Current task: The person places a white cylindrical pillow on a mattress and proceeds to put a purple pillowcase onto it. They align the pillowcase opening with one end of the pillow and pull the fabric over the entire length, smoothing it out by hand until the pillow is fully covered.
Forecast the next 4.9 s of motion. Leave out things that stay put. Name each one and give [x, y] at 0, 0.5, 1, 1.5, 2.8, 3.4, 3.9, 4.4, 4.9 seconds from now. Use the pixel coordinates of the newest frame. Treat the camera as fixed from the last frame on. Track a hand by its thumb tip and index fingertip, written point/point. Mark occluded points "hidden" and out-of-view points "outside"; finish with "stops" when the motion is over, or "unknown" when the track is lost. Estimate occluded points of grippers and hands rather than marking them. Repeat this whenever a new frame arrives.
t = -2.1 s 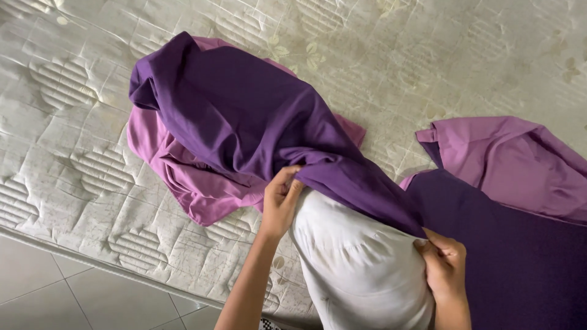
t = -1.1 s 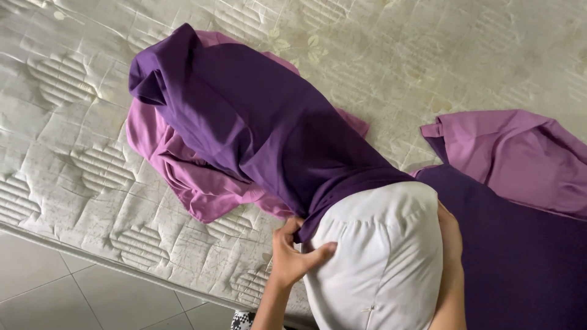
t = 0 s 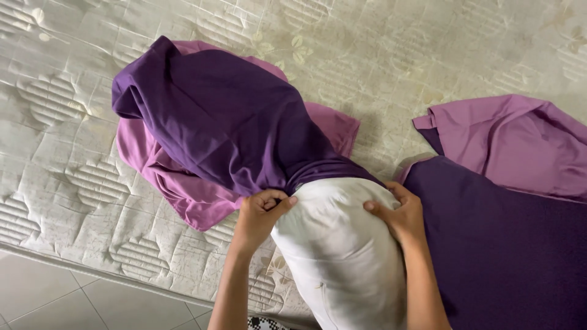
white cylindrical pillow: [344, 257] [346, 262] [348, 273] [353, 272] [377, 291] [379, 280] [305, 266] [324, 281] [323, 283]
dark purple pillowcase: [229, 119] [225, 123] [243, 137] [246, 136] [284, 142] [285, 140] [232, 127] [246, 139] [243, 139]
left hand: [295, 202]/[287, 204] [301, 219]/[292, 219] [304, 236]/[300, 233] [294, 221]/[284, 208] [312, 221]/[318, 210] [315, 264]/[319, 244] [280, 231]/[231, 206] [274, 214]/[243, 198] [285, 267]/[275, 268]
right hand: [361, 205]/[374, 190] [360, 195]/[371, 196] [389, 207]/[386, 204] [349, 242]/[368, 219] outside/[446, 297] [407, 255]/[431, 234] [315, 242]/[305, 226] [314, 279]/[319, 282] [334, 237]/[335, 221]

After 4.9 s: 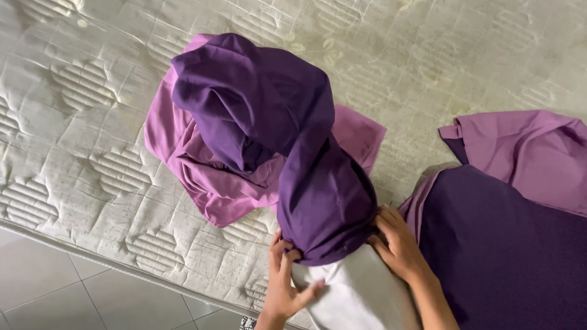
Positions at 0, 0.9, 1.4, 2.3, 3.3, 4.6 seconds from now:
white cylindrical pillow: [353, 289] [375, 290] [369, 297] [383, 301] outside [386, 293]
dark purple pillowcase: [280, 138] [285, 137] [287, 134] [301, 144] [314, 160] [299, 130]
left hand: [314, 270]/[304, 270] [378, 266]/[370, 230] [359, 240]/[322, 206] [357, 267]/[349, 262] [324, 280]/[304, 243] [363, 234]/[333, 203]
right hand: [365, 243]/[368, 226] [409, 241]/[405, 222] [379, 249]/[373, 244] [394, 315]/[416, 278] [365, 307]/[372, 302] [379, 206]/[374, 199]

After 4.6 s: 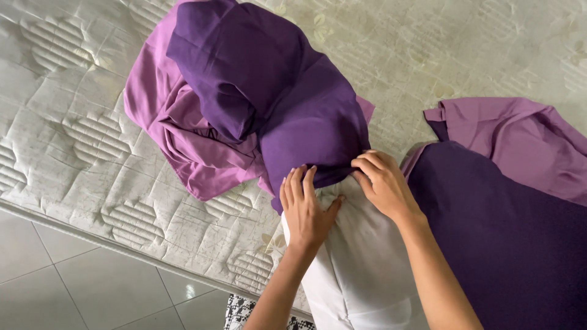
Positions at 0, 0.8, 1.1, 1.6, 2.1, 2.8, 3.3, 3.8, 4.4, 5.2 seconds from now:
white cylindrical pillow: [360, 257] [343, 263] [342, 266] [346, 268] [355, 256] [354, 268] [353, 263] [310, 247] [287, 228] [300, 219]
dark purple pillowcase: [280, 96] [289, 111] [281, 107] [289, 130] [285, 102] [275, 126] [282, 116] [272, 91] [254, 92] [259, 78]
left hand: [340, 202]/[312, 171] [307, 205]/[316, 203] [329, 219]/[324, 225] [274, 181]/[281, 177] [268, 168]/[281, 171] [281, 211]/[289, 215] [294, 225]/[284, 224] [261, 207]/[274, 192] [298, 195]/[224, 170] [292, 174]/[239, 146]
right hand: [356, 174]/[352, 167] [353, 222]/[353, 227] [329, 200]/[333, 176] [323, 246]/[318, 242] [287, 193]/[294, 193] [377, 185]/[368, 178] [391, 260]/[405, 246] [309, 316]/[320, 299] [285, 242]/[300, 206] [308, 237]/[305, 235]

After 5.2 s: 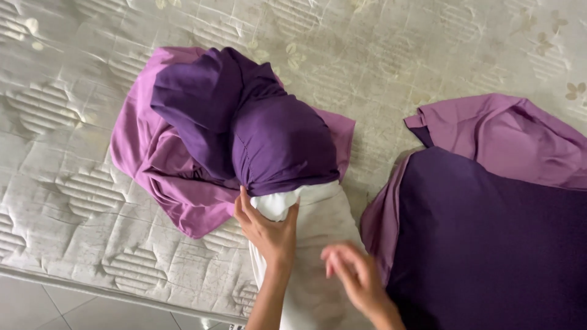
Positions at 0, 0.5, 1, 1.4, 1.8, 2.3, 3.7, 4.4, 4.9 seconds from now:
white cylindrical pillow: [312, 248] [314, 252] [315, 262] [310, 283] [318, 274] [335, 260] [313, 312] [311, 306] [316, 267]
dark purple pillowcase: [252, 124] [254, 128] [258, 144] [265, 155] [258, 156] [271, 143] [318, 179] [317, 189] [289, 174]
left hand: [297, 205]/[244, 189] [293, 211]/[245, 193] [290, 230]/[267, 215] [265, 234]/[258, 219] [270, 235]/[248, 213] [317, 251]/[260, 217] [274, 248]/[251, 212] [268, 245]/[258, 215] [293, 258]/[283, 251]
right hand: [322, 264]/[319, 263] [314, 183]/[313, 185] [313, 214]/[320, 207] [324, 272]/[327, 266] [383, 306]/[381, 305] [362, 310]/[356, 290] [325, 312]/[336, 315] [333, 303]/[340, 303] [279, 82]/[300, 121]

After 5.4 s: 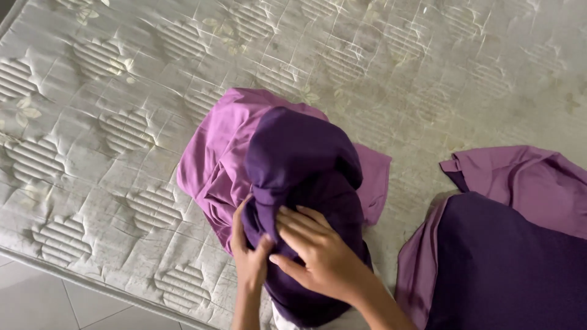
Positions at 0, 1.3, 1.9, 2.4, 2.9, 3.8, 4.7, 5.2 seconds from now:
white cylindrical pillow: [293, 319] [341, 306] [349, 326] [357, 312] [358, 314] outside outside outside
dark purple pillowcase: [307, 202] [286, 193] [287, 202] [282, 196] [289, 192] [291, 198] [310, 198] [331, 195]
left hand: [276, 242]/[240, 195] [293, 285]/[259, 271] [329, 288]/[293, 269] [334, 282]/[312, 263] [325, 272]/[300, 276] [336, 287]/[317, 278] [313, 282]/[294, 261] [308, 288]/[303, 278]
right hand: [288, 240]/[281, 224] [366, 241]/[366, 241] [362, 281]/[349, 253] [344, 234]/[338, 222] [361, 261]/[352, 253] [361, 276]/[360, 285] [349, 313]/[347, 310] [362, 315]/[366, 311]

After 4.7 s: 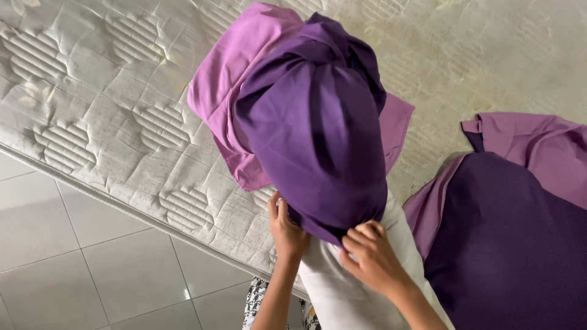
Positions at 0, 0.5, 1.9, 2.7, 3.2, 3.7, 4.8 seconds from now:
white cylindrical pillow: [344, 270] [352, 270] [358, 257] [381, 263] [381, 290] [408, 277] [380, 271]
dark purple pillowcase: [316, 133] [339, 131] [317, 138] [346, 132] [351, 140] [346, 156] [350, 146]
left hand: [307, 216]/[290, 194] [299, 223]/[294, 216] [332, 244]/[302, 225] [363, 245]/[327, 227] [342, 246]/[321, 237] [345, 244]/[325, 226] [357, 251]/[325, 230]
right hand: [338, 247]/[337, 244] [352, 249]/[356, 246] [392, 201]/[389, 200] [401, 217]/[402, 202] [371, 260]/[379, 248] [361, 284]/[356, 264] [412, 282]/[407, 300]

